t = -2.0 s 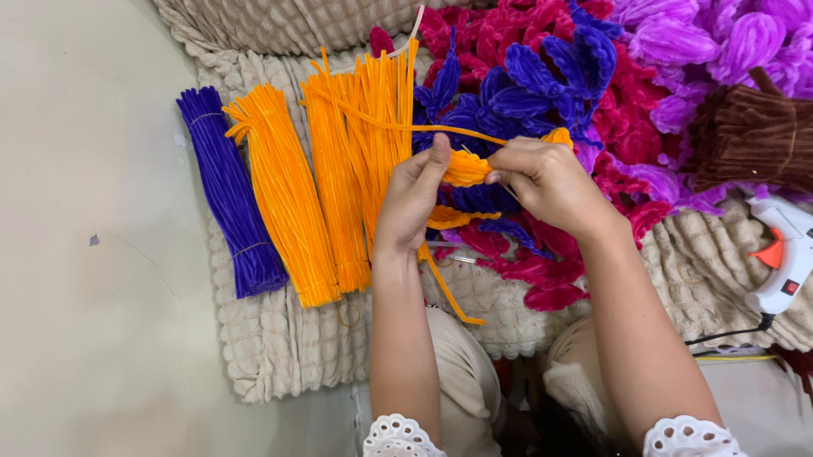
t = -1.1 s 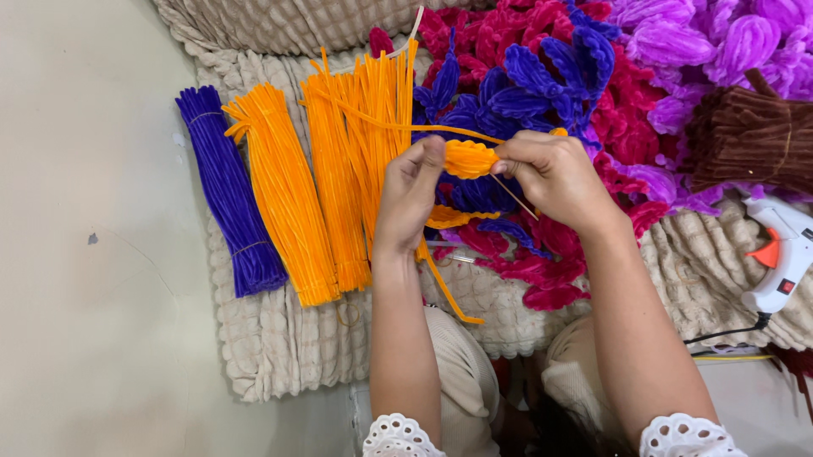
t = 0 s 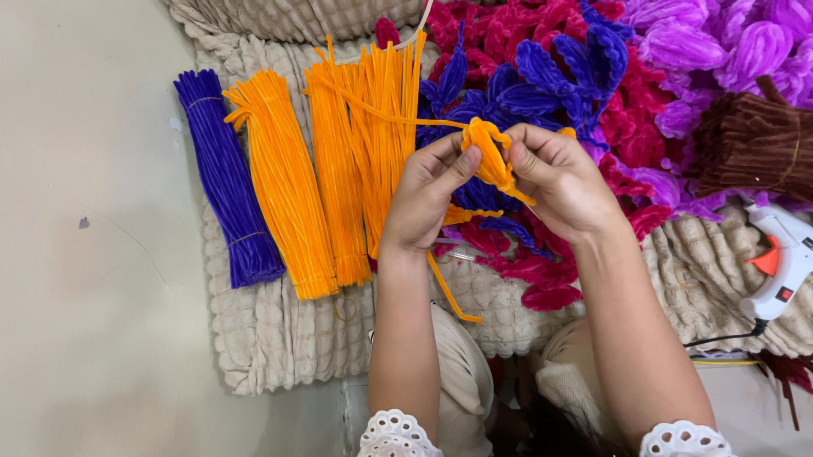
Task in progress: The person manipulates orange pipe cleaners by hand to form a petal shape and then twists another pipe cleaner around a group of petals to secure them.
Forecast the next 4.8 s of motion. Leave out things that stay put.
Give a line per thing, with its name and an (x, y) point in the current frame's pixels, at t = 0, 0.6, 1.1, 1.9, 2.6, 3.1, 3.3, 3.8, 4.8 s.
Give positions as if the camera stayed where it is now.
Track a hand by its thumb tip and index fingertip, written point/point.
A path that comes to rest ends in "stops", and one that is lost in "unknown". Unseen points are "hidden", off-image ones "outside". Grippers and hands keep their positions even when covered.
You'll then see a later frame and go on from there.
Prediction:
orange pipe cleaner petal: (489, 154) (475, 153) (482, 164) (478, 159) (472, 144) stops
left hand: (484, 144)/(496, 138) (480, 152)/(486, 143) (480, 161)/(490, 152) (476, 149)/(486, 152) (468, 138)/(468, 133) (463, 135)/(473, 140) (464, 137)/(470, 141) (474, 146)/(471, 136) (471, 156)/(474, 160)
right hand: (508, 144)/(498, 157) (486, 160)/(483, 161) (490, 156)/(477, 163) (492, 146)/(471, 160) (479, 154)/(469, 158) (483, 151)/(471, 161) (490, 148)/(476, 161) (468, 153)/(466, 151) (482, 152)/(470, 149)

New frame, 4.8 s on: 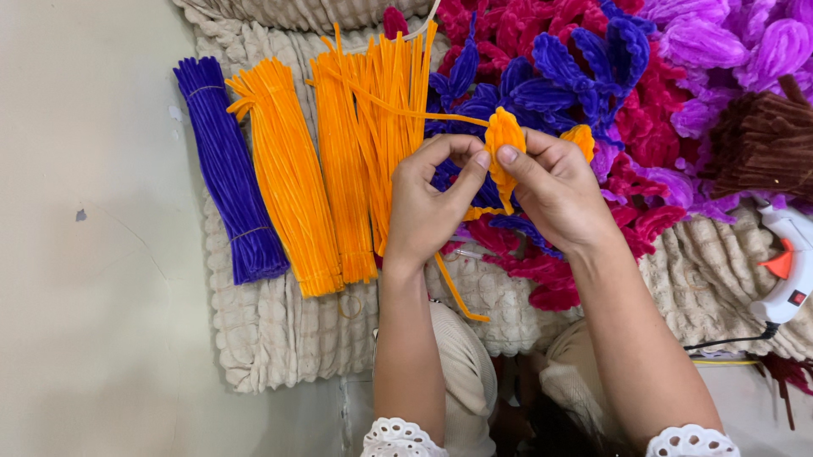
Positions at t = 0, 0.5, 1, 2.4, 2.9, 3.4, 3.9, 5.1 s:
orange pipe cleaner petal: (504, 146) (495, 153) (475, 131) (475, 149) stops
small bunch of orange pipe cleaners: hidden hidden hidden (381, 122) (387, 105) (408, 98) (446, 71) (491, 147)
single long orange pipe cleaner: (414, 114) (414, 114) (414, 114) (415, 117) (416, 85) hidden hidden hidden
left hand: (489, 155)/(491, 159) (476, 161)/(482, 158) (450, 127)/(462, 122) (393, 151)/(382, 142) (403, 131)/(395, 126) (435, 113)/(435, 101) (444, 87)/(453, 47) (472, 89)/(469, 76)
right hand: (497, 150)/(484, 147) (495, 158)/(479, 152) (489, 159)/(484, 157) (499, 141)/(487, 122) (493, 142)/(476, 134) (434, 165)/(432, 141) (464, 142)/(451, 153) (496, 93)/(479, 87)

